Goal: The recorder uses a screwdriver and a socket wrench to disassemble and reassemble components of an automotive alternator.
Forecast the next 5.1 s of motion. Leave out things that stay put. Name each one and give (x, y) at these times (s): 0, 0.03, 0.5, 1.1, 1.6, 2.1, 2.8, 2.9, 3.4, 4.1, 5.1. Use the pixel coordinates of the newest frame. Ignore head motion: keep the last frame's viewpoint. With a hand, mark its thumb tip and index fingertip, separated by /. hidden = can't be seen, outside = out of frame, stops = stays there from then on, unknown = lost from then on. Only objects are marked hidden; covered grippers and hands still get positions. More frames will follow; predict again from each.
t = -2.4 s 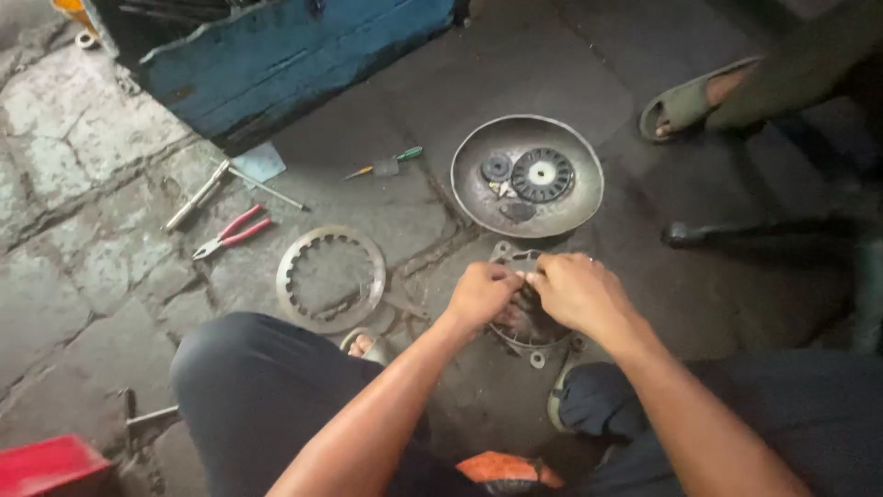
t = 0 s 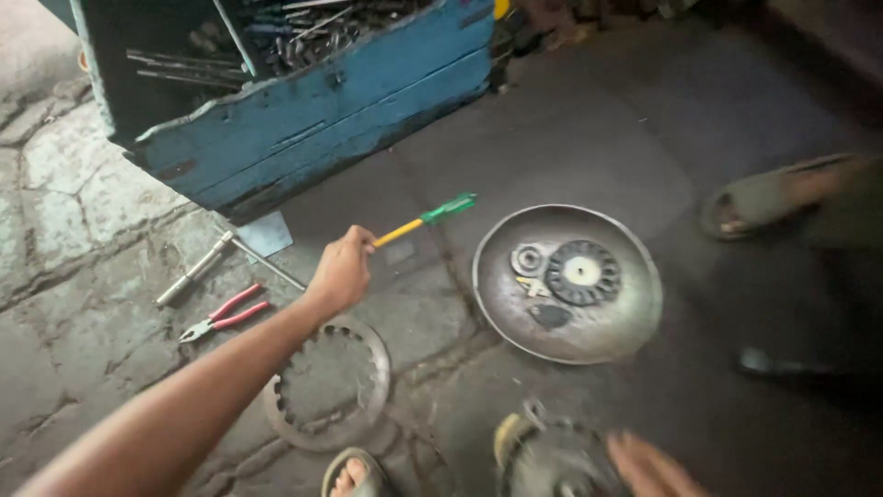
green and yellow screwdriver: (411, 225) (422, 230) outside outside outside outside hidden hidden hidden hidden outside
round finned alternator housing: (559, 467) (557, 472) (571, 485) (566, 470) (570, 462) (568, 465) (568, 466) (570, 466) (574, 481) (578, 483) outside
left hand: (366, 252)/(367, 241) (374, 253)/(374, 244) outside/(582, 480) outside/(566, 476) outside/(562, 465) outside/(575, 451) outside/(561, 448) outside/(552, 452) outside/(564, 443) outside/(551, 461) outside/(557, 447)
right hand: (607, 487)/(634, 419) (607, 487)/(634, 419) outside outside outside/(825, 488) outside outside outside outside outside outside

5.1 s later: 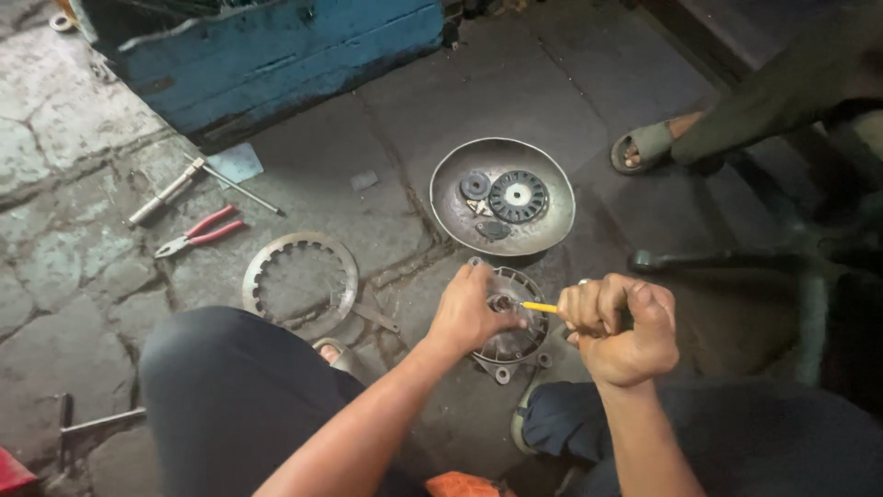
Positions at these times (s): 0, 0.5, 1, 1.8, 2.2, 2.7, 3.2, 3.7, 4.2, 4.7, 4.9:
green and yellow screwdriver: (563, 311) (573, 308) (588, 317) (601, 308) (571, 307) (558, 315) (571, 319) stops
left hand: (520, 322)/(492, 284) (512, 323)/(494, 270) (478, 260)/(470, 227) (496, 311)/(496, 284) (505, 325)/(522, 293) (510, 333)/(508, 292) (510, 330)/(509, 287) (509, 332)/(508, 293) (505, 331)/(509, 300) (509, 329)/(506, 299) (516, 335)/(493, 302)
right hand: (652, 290)/(619, 329) (663, 285)/(628, 327) (697, 266)/(652, 318) (743, 286)/(668, 335) (686, 284)/(627, 326) (638, 305)/(604, 342) (669, 314)/(621, 347) (669, 314)/(621, 349) (665, 308)/(619, 344) (670, 308)/(622, 345) (663, 311)/(617, 347)

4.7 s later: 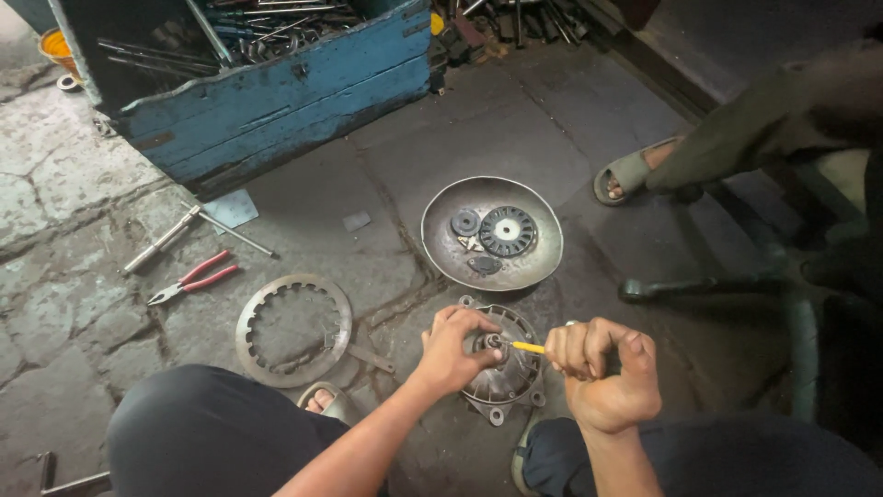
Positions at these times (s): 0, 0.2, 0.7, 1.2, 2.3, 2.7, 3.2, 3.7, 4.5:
green and yellow screwdriver: (552, 351) (549, 353) (571, 359) (590, 395) (643, 390) (648, 400) (555, 375) (550, 362) (611, 359)
round finned alternator housing: (498, 358) (498, 358) (498, 356) (494, 354) (528, 312) (528, 319) (488, 365) (491, 346) (497, 350)
left hand: (498, 362)/(493, 331) (505, 367)/(481, 335) (462, 334)/(469, 286) (459, 306)/(457, 309) (386, 207)/(446, 252) (381, 216)/(439, 258) (462, 272)/(451, 286) (479, 280)/(469, 286) (476, 306)/(471, 284)
right hand: (642, 338)/(602, 376) (635, 342)/(598, 377) (648, 326)/(617, 370) (572, 315)/(575, 330) (581, 383)/(592, 359) (579, 392)/(590, 366) (532, 372)/(550, 390) (528, 359)/(543, 384) (589, 304)/(588, 336)

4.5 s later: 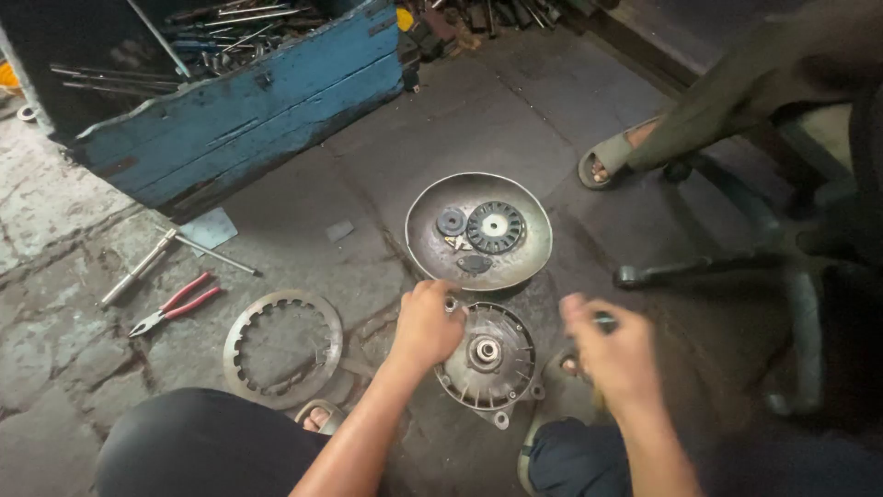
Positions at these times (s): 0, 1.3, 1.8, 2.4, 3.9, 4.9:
green and yellow screwdriver: (603, 359) (522, 381) (520, 430) (587, 413) (526, 424) (530, 427)
left hand: (462, 312)/(456, 290) (490, 369)/(486, 342) (490, 371)/(490, 335) (496, 374)/(485, 343) (491, 370)/(497, 326) (492, 372)/(499, 311)
right hand: (576, 303)/(578, 336) (509, 358)/(517, 369) (512, 463)/(520, 442) (569, 468)/(577, 432) (537, 445)/(535, 418) (535, 447)/(540, 418)

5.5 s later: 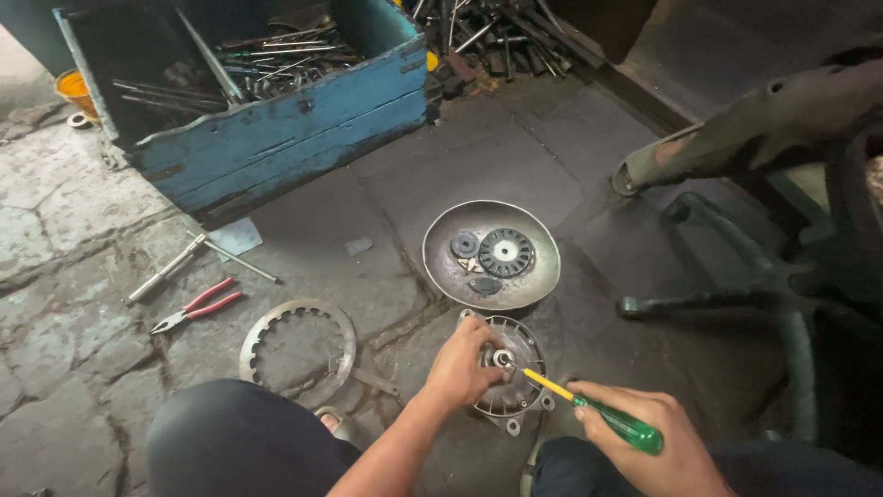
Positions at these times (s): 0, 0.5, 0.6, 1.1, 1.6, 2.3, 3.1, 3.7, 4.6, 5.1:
green and yellow screwdriver: (573, 399) (571, 399) (572, 397) (563, 407) (579, 372) (582, 367) (539, 378) (567, 406) (574, 379) (541, 376)
round finned alternator housing: (504, 367) (502, 365) (504, 365) (498, 365) (490, 360) (490, 360) (484, 355) (505, 329) (502, 327) (487, 373)
left hand: (504, 378)/(498, 347) (505, 376)/(503, 344) (499, 375)/(509, 345) (490, 371)/(497, 335) (435, 333)/(428, 316) (436, 340)/(427, 324) (443, 275)/(458, 284) (356, 255)/(408, 295) (412, 265)/(440, 278) (450, 291)/(459, 306)
right hand: (577, 414)/(572, 384) (575, 415)/(571, 381) (576, 414)/(574, 382) (571, 421)/(568, 395) (582, 365)/(581, 358) (567, 343)/(562, 351) (521, 379)/(538, 383) (553, 392)/(562, 363) (551, 365)/(564, 348) (524, 374)/(540, 391)

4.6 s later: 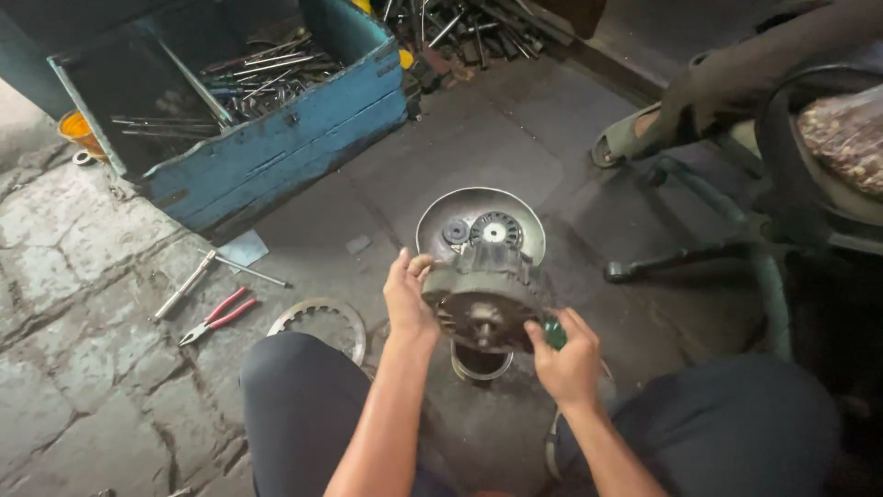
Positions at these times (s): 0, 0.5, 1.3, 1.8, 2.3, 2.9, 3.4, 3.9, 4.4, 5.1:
green and yellow screwdriver: (556, 335) (534, 342) (573, 320) (553, 312) (518, 318) (488, 250) (465, 235) (442, 221) (448, 216) (505, 184)
round finned alternator housing: (486, 297) (484, 344) (491, 336) (492, 337) (489, 337) (493, 334) (489, 342) (488, 334) (495, 335) (491, 347)
left hand: (401, 253)/(428, 262) (441, 274)/(452, 287) (480, 335)/(474, 314) (490, 345)/(481, 328) (490, 342)/(483, 325) (484, 335)/(485, 315) (497, 337)/(485, 299) (495, 323)/(489, 322) (493, 348)/(500, 348) (503, 365)/(497, 345)
right hand: (534, 326)/(544, 309) (518, 342)/(535, 356) (569, 311)/(574, 291) (553, 309)/(568, 296) (510, 317)/(524, 302) (467, 238)/(488, 221) (500, 315)/(494, 305) (523, 288)/(522, 291) (463, 229)/(454, 224) (513, 195)/(521, 190)

